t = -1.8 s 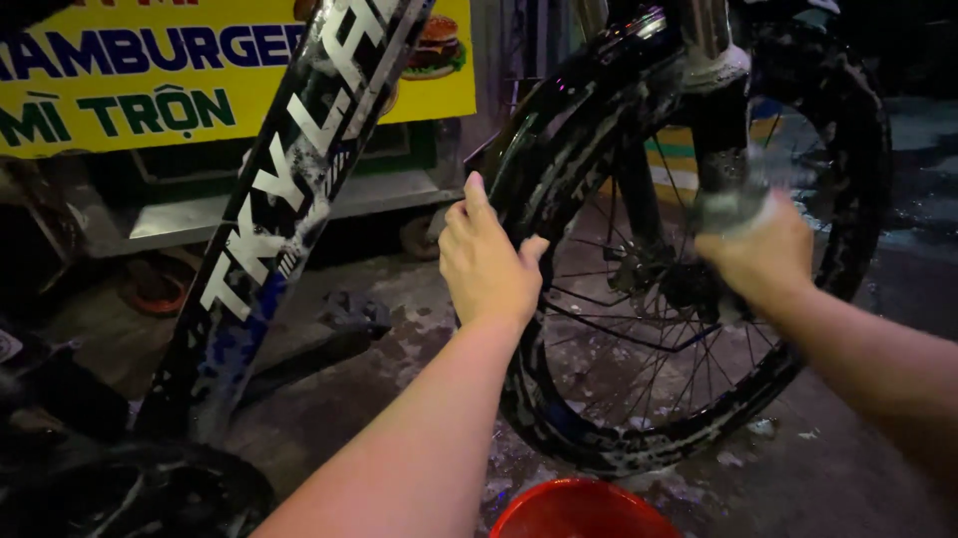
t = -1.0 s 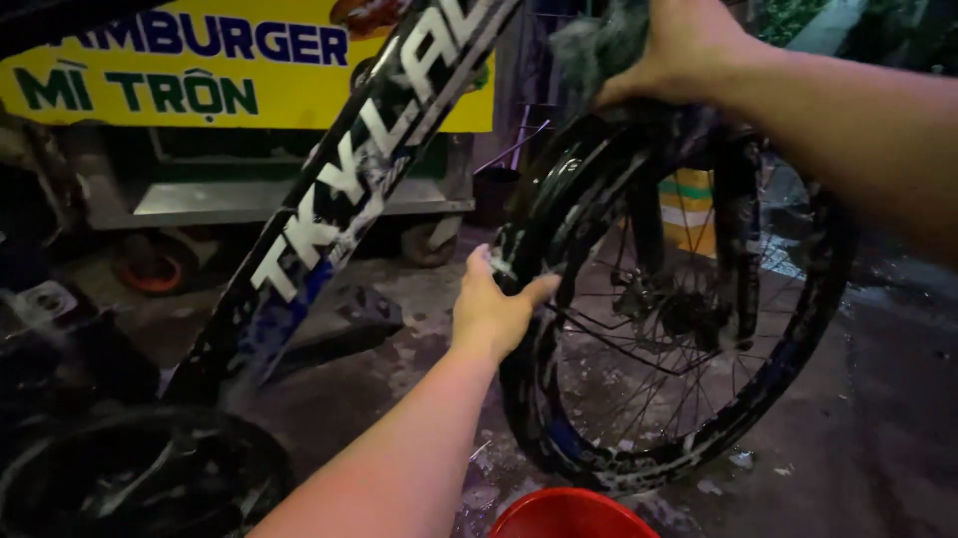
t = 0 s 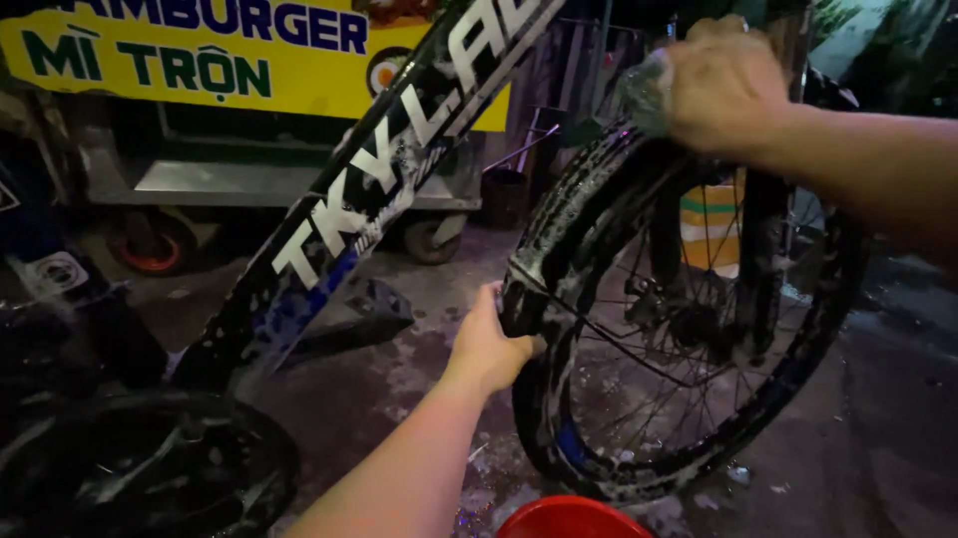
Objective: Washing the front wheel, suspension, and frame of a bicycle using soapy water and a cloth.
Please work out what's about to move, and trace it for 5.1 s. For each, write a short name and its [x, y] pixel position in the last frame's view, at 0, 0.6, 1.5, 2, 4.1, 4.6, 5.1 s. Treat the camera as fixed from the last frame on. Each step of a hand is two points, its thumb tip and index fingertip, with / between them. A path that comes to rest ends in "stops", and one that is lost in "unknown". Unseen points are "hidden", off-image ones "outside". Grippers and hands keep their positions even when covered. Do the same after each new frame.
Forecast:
grey-green cloth: [647, 93] [601, 129] [510, 330] [494, 308] outside outside outside
left hand: [541, 342]/[505, 285] [534, 351]/[510, 297] [416, 320]/[465, 334] [402, 323]/[459, 339] [575, 258]/[527, 209] [574, 257]/[528, 208] [570, 265]/[518, 224]
right hand: [655, 98]/[686, 83] [609, 137]/[601, 117] [519, 312]/[520, 300] [517, 369]/[516, 354] outside outside outside

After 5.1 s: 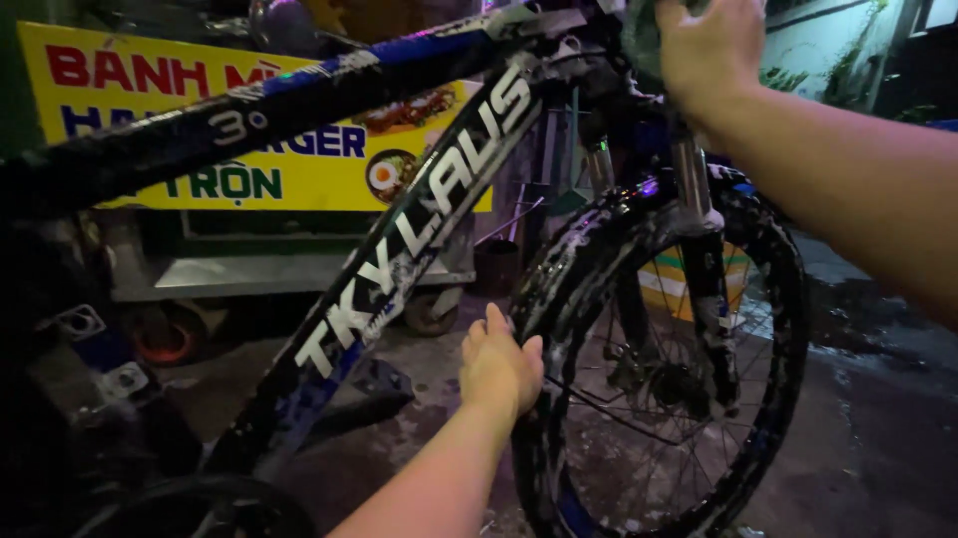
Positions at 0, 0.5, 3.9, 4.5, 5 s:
grey-green cloth: [644, 37] [659, 254] outside outside outside
left hand: [536, 342]/[488, 305] [538, 356]/[503, 330] outside outside outside
right hand: [667, 14]/[708, 3] [670, 250]/[692, 221] outside outside outside

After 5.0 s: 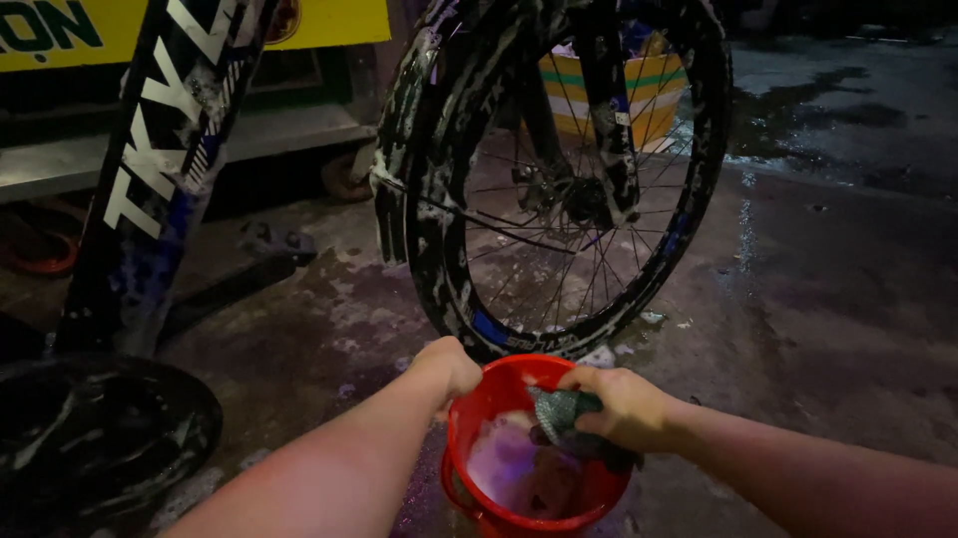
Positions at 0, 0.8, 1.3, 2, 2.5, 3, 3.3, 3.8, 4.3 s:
grey-green cloth: [569, 418] [589, 399] [545, 457] [570, 335] [619, 26] [628, 48] [616, 145] [613, 157] outside
red plastic bucket: [539, 444] [550, 450] [577, 419] [555, 362] stops
left hand: [466, 382]/[458, 388] [495, 326]/[487, 346] [520, 396]/[513, 365] [505, 235]/[506, 217] [579, 32]/[612, 45] outside [631, 31]/[618, 54] [617, 53]/[608, 58] [630, 63]/[603, 53]
right hand: [584, 425]/[563, 388] [597, 400]/[576, 361] [559, 453]/[530, 435] [569, 326]/[584, 307] [640, 17]/outside [595, 76]/[631, 13] [603, 158]/[617, 125] [596, 164]/[603, 140] outside

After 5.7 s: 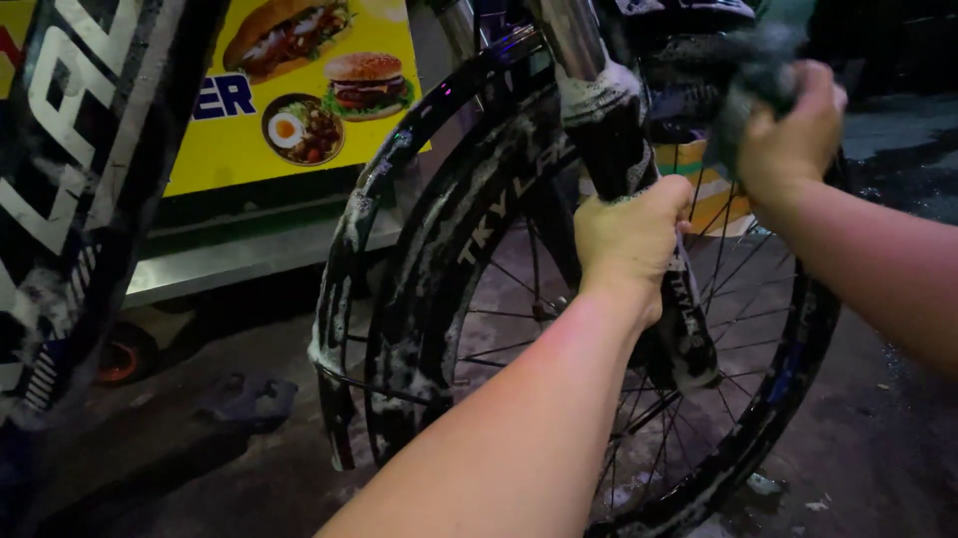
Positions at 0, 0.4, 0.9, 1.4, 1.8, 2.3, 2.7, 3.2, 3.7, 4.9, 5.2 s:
grey-green cloth: [756, 93] [698, 77] [754, 99] [757, 119] [744, 105] [724, 105] [719, 111] [707, 163] [739, 288] [723, 236] [682, 300]
left hand: [684, 186]/[672, 190] [664, 183]/[660, 187] [643, 187]/[638, 192] [667, 188]/[660, 183] [679, 187]/[677, 186] [667, 186]/[664, 187] [668, 181]/[661, 181] [629, 151]/[618, 146] [645, 161]/[627, 149] [654, 163]/[636, 155] [645, 157]/[630, 149]
right hand: [756, 115]/[773, 78] [713, 83]/[737, 40] [753, 99]/[822, 58] [744, 133]/[770, 99] [741, 117]/[770, 74] [721, 126]/[748, 98] [717, 110]/[771, 61] [711, 148]/[747, 129] [790, 256]/[775, 263] [725, 244]/[734, 217] [706, 294]/[695, 268]

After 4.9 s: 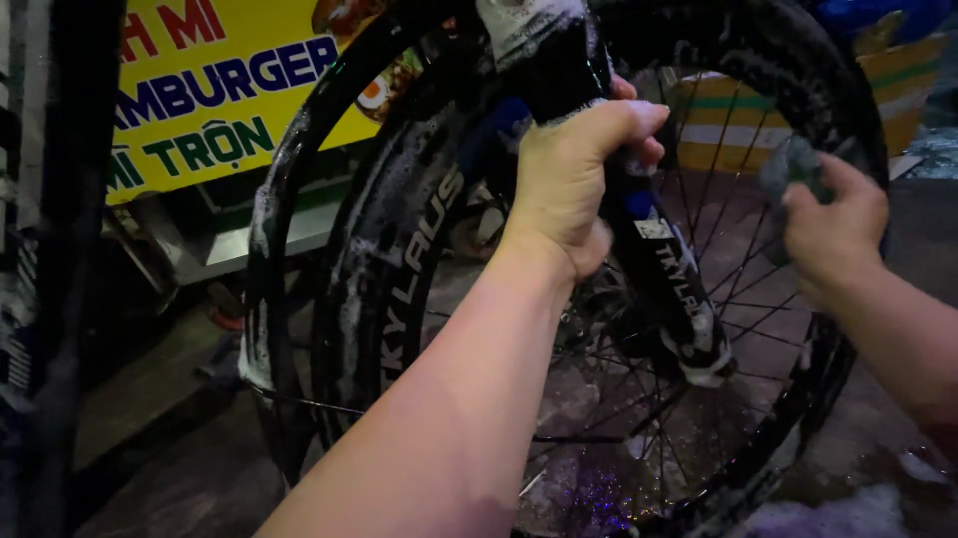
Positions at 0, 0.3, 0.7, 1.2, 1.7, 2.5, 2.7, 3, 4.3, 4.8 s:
grey-green cloth: [801, 182] [736, 263] [715, 249] [691, 134] [697, 73] outside [696, 223] [718, 261] hidden hidden
red plastic bucket: [669, 524] [669, 524] [669, 524] [669, 524] [669, 524] [669, 524] [669, 524] [669, 524] [690, 517] [943, 406]
left hand: [648, 107]/[632, 97] [639, 100]/[624, 91] [633, 111]/[621, 101] [631, 106]/[622, 103] [643, 126]/[635, 134] [635, 127]/[629, 135] [614, 236]/[649, 270] [681, 473]/[639, 457] unknown
right hand: [802, 192]/[818, 157] [767, 255]/[754, 224] [740, 252]/[738, 223] [690, 150]/[716, 120] [700, 96]/[699, 83] [646, 38]/outside [685, 248]/[672, 215] [736, 274]/[726, 241] [737, 528]/[726, 503] [901, 336]/[859, 300]

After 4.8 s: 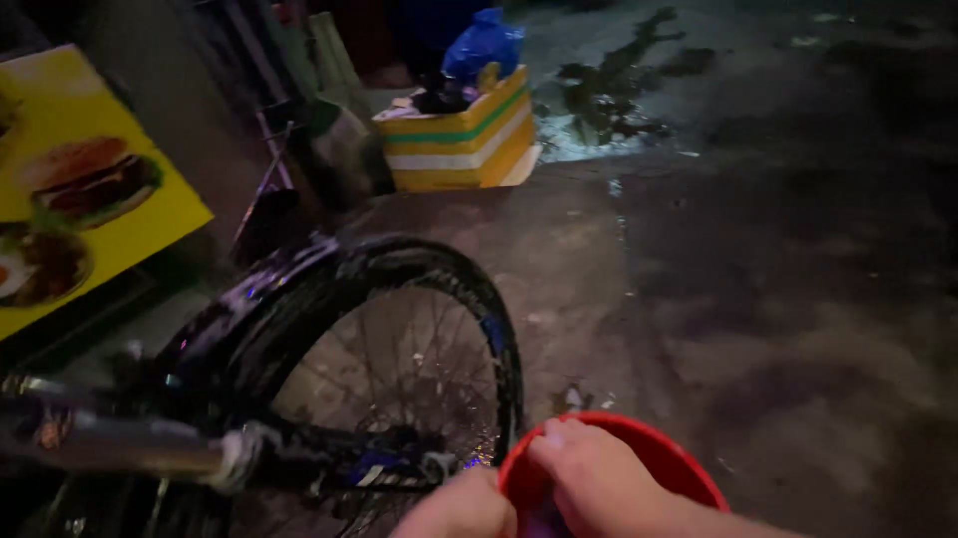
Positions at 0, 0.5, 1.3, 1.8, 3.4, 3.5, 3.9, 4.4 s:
grey-green cloth: hidden [618, 448] [572, 241] [510, 184] hidden [241, 283] [281, 341] [323, 402]
red plastic bucket: [614, 486] [666, 408] [580, 220] [516, 169] [249, 193] [232, 232] [257, 306] [318, 363]
left hand: [518, 528]/[531, 511] [578, 396]/[579, 398] [510, 241]/[519, 239] [471, 177]/[474, 176] [268, 228]/[255, 242] [263, 238]/[251, 254] [308, 323]/[295, 348] [349, 376]/[340, 391]
right hand: [566, 490]/[544, 460] [665, 440]/[682, 446] [600, 246]/[586, 252] [537, 178]/[524, 186] unknown

